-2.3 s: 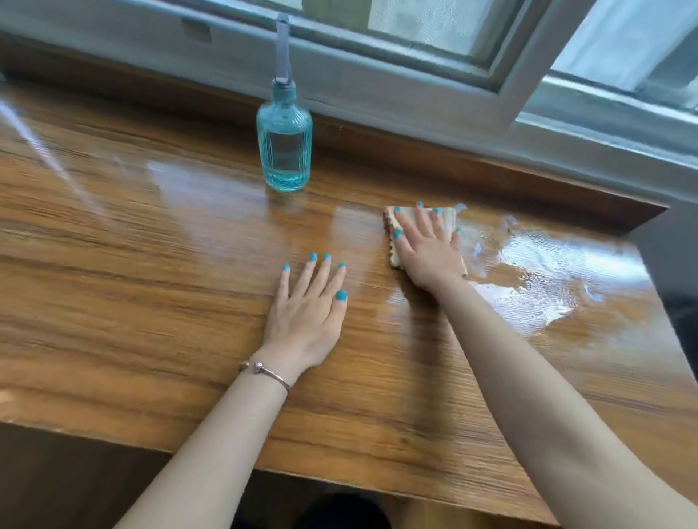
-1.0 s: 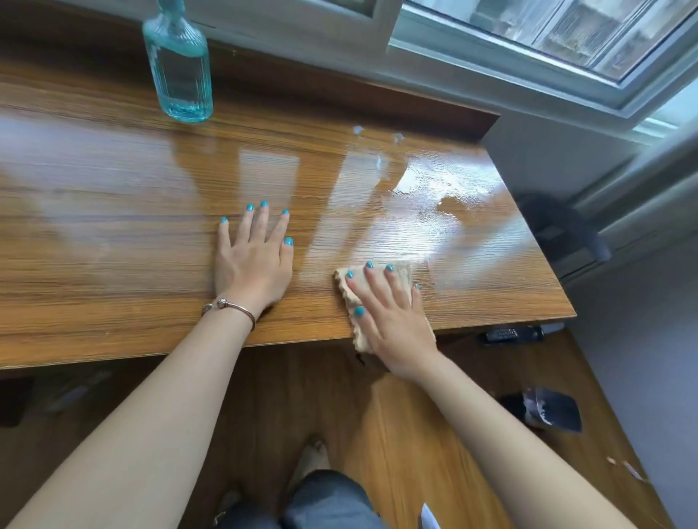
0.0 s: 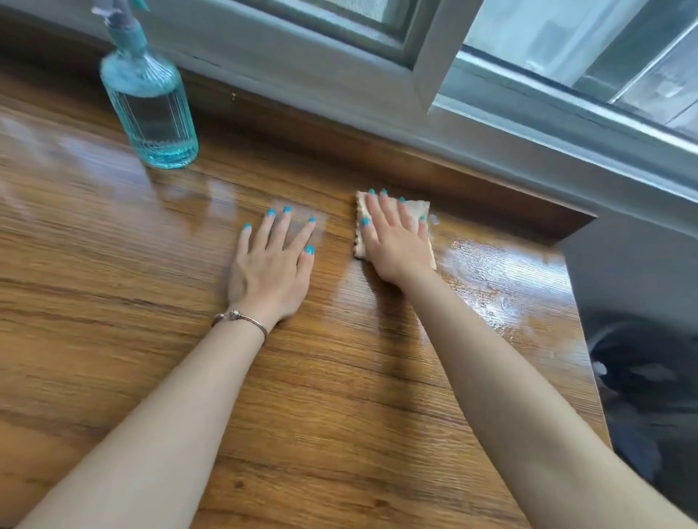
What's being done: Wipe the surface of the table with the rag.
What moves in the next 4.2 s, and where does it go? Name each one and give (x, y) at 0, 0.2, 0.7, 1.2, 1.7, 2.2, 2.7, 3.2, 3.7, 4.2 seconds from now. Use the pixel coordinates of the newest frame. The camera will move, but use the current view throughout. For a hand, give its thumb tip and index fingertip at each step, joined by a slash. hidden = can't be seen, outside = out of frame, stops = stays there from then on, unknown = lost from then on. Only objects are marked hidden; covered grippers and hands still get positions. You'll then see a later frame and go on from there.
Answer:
beige rag: (393, 229) (381, 272) (386, 220) (377, 241) (385, 207) (374, 235) (430, 250) (431, 246) (439, 226) (423, 336)
left hand: (305, 246)/(308, 213) (308, 246)/(310, 212) (308, 243)/(310, 210) (311, 245)/(309, 208) (310, 246)/(308, 210) (311, 247)/(310, 210) (309, 247)/(309, 211) (308, 245)/(310, 211) (331, 303)/(316, 258) (315, 354)/(317, 310)
right hand: (369, 220)/(371, 194) (359, 269)/(355, 235) (364, 213)/(363, 188) (349, 243)/(348, 220) (357, 200)/(357, 177) (349, 233)/(347, 204) (411, 246)/(410, 221) (410, 244)/(406, 217) (419, 224)/(413, 201) (398, 341)/(387, 299)

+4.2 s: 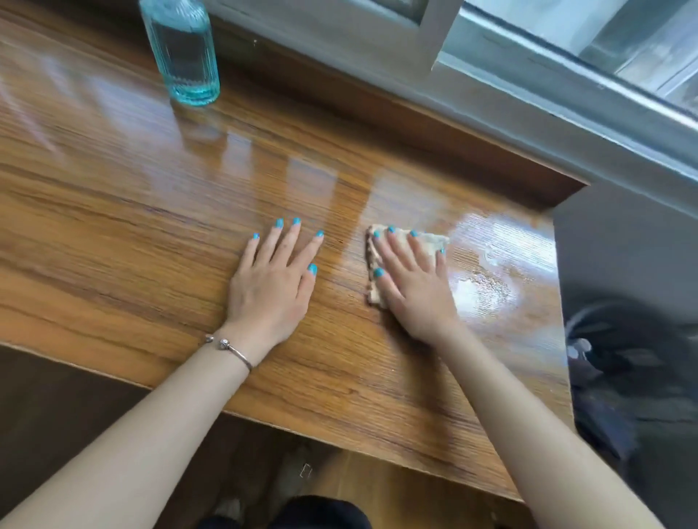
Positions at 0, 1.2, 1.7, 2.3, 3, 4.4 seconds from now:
beige rag: (407, 267) (450, 413) (453, 402) (495, 211) (516, 275) (521, 454)
left hand: (308, 269)/(314, 236) (305, 318)/(313, 275) (343, 298)/(345, 259) (439, 232)/(438, 204) (442, 234)/(438, 205) (492, 360)/(506, 311)
right hand: (384, 269)/(378, 234) (426, 397)/(436, 355) (416, 385)/(422, 341) (474, 205)/(469, 182) (498, 268)/(493, 238) (492, 434)/(495, 381)

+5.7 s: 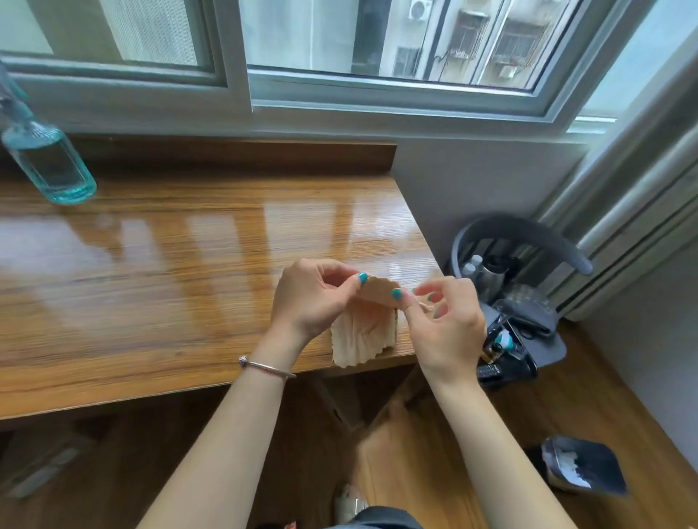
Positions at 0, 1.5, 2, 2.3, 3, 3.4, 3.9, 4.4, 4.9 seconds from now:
beige rag: (371, 316) (329, 174) (314, 225) (315, 264) (311, 245) (289, 245) (297, 218) (315, 226) (325, 220)
left hand: (363, 278)/(361, 274) (226, 98)/(240, 107) (229, 228)/(242, 237) (237, 289)/(243, 294) (303, 239)/(293, 225) (324, 256)/(316, 243) (262, 175)/(305, 190) (290, 189)/(286, 165) (292, 190)/(302, 186)
right hand: (401, 290)/(414, 292) (416, 122)/(405, 128) (386, 229)/(388, 237) (390, 273)/(388, 278) (346, 247)/(342, 236) (340, 228)/(343, 233) (364, 171)/(314, 207) (324, 208)/(323, 213) (347, 211)/(349, 197)

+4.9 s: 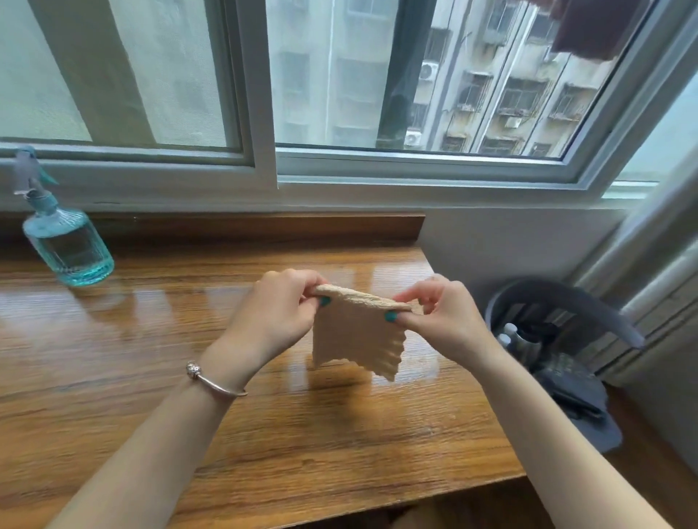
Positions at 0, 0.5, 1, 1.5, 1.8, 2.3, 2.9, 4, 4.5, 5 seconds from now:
beige rag: (359, 327) (386, 370) (441, 344) (443, 350) (359, 324) (357, 275) (390, 270) (240, 271) (211, 271) (128, 301)
left hand: (323, 292)/(333, 286) (315, 299)/(311, 284) (320, 310)/(318, 287) (321, 309)/(320, 286) (310, 309)/(310, 285) (311, 311)/(307, 294) (313, 304)/(308, 281) (82, 283)/(38, 264) (91, 287)/(50, 268) (65, 300)/(53, 270)
right hand: (384, 316)/(388, 302) (384, 347)/(387, 321) (413, 333)/(425, 310) (413, 334)/(427, 314) (328, 321)/(334, 296) (328, 269)/(335, 250) (365, 258)/(378, 243) (213, 259)/(238, 246) (181, 263)/(200, 248) (93, 298)/(115, 273)

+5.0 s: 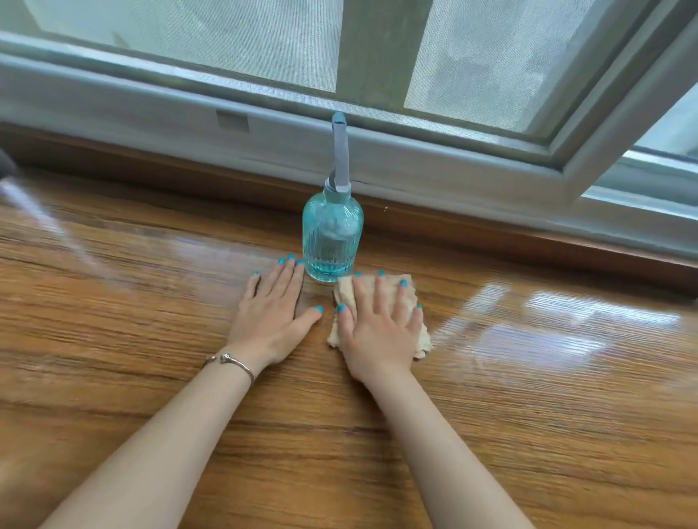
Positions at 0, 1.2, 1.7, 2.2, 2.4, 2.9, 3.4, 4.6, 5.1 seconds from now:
beige rag: (378, 316) (339, 286) (315, 261) (234, 244) (108, 219) (19, 220) outside (130, 332) (180, 365)
left hand: (317, 300)/(299, 257) (243, 253)/(244, 219) (164, 230)/(181, 206) (58, 223)/(78, 192) (33, 211)/(68, 189) outside outside outside (15, 355)/(43, 306)
right hand: (346, 306)/(360, 274) (312, 277)/(336, 253) (295, 246)/(318, 229) (219, 227)/(251, 215) (80, 210)/(110, 188) outside/(14, 189) outside (90, 323)/(127, 289) (144, 339)/(190, 306)

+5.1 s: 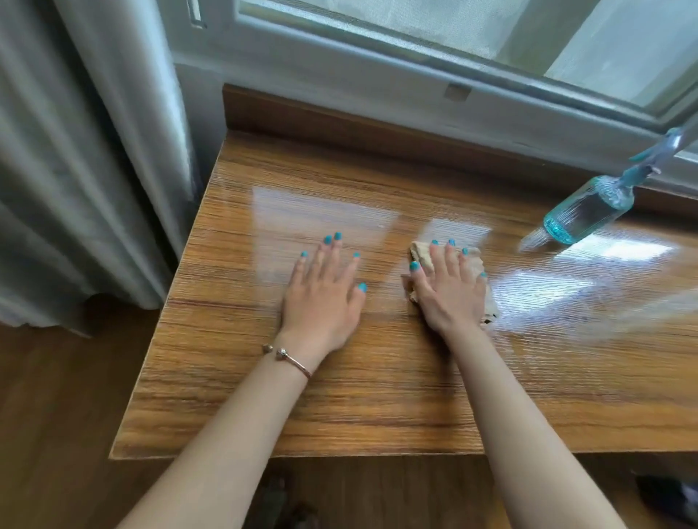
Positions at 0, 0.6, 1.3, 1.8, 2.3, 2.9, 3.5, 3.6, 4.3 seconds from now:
beige rag: (449, 284) (442, 300) (614, 310) (616, 299) (640, 293) (666, 306) outside outside outside
left hand: (355, 278)/(349, 244) (379, 290)/(371, 254) (488, 289)/(470, 259) (569, 293)/(556, 267) (587, 295)/(561, 263) (633, 301)/(612, 274) (638, 298)/(617, 273) (688, 311)/(665, 287) (694, 319)/(682, 295)
right hand: (420, 266)/(435, 243) (407, 296)/(412, 264) (592, 293)/(597, 274) (593, 283)/(597, 264) (614, 280)/(615, 260) (643, 311)/(629, 285) (693, 314)/(678, 290) outside outside

